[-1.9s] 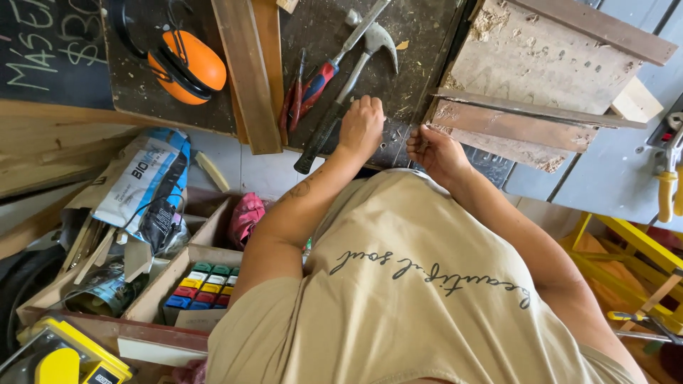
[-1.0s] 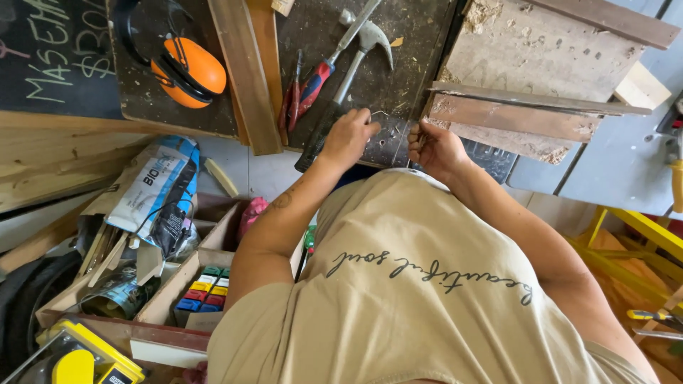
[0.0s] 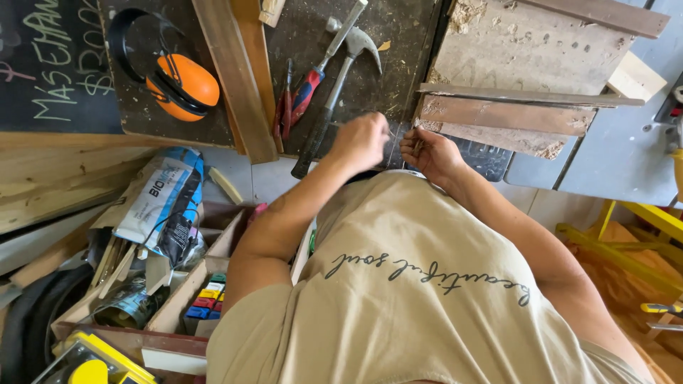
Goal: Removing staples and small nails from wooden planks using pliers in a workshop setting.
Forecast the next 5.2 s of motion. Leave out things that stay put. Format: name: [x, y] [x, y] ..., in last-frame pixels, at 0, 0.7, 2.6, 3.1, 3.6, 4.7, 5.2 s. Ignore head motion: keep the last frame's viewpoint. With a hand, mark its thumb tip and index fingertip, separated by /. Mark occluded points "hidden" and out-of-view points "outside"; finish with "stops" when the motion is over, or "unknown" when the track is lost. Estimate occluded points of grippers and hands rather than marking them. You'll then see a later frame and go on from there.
joined brown wooden slats with a split edge: [516, 108] [516, 108] [516, 108] [516, 108] [516, 108] [495, 113] [494, 113]
bunch of small nails and staples: [417, 144] [509, 139] hidden hidden hidden hidden hidden
left hand: [384, 143]/[382, 136] [469, 105]/[461, 106] [396, 34]/[392, 38] [406, 14]/[403, 25] [419, 23]/[415, 26] [419, 110]/[415, 95] [418, 87]/[417, 81]
right hand: [418, 127]/[406, 135] [506, 105]/[503, 133] unknown

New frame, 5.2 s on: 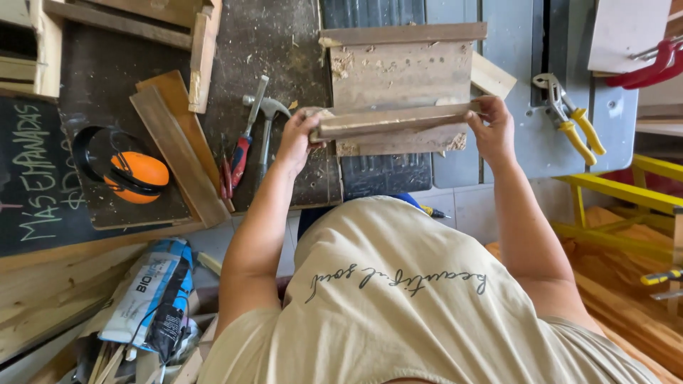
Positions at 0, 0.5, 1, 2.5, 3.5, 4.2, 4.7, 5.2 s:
joined brown wooden slats with a split edge: [397, 122] [387, 116] [382, 122] stops
left hand: [321, 115]/[322, 112] [308, 120]/[315, 122] [309, 115]/[315, 126] [356, 143]/[364, 101] [413, 126]/[405, 124] [406, 135]/[408, 118] [405, 139]/[406, 122] [397, 141]/[404, 113]
right hand: [466, 111]/[478, 100] [463, 100]/[459, 97] [439, 151]/[453, 95] [449, 145]/[459, 129] [451, 145]/[463, 131] [458, 131]/[464, 124] [460, 126]/[461, 129] [449, 150]/[464, 124]

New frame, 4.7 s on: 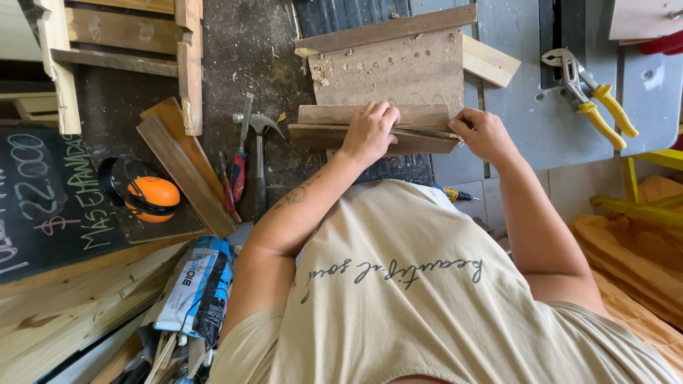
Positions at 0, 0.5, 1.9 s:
left hand: [396, 140]/[394, 123] [387, 143]/[389, 116] [353, 173]/[332, 136]
right hand: [451, 123]/[454, 126] [442, 149]/[455, 121] [420, 154]/[415, 99]

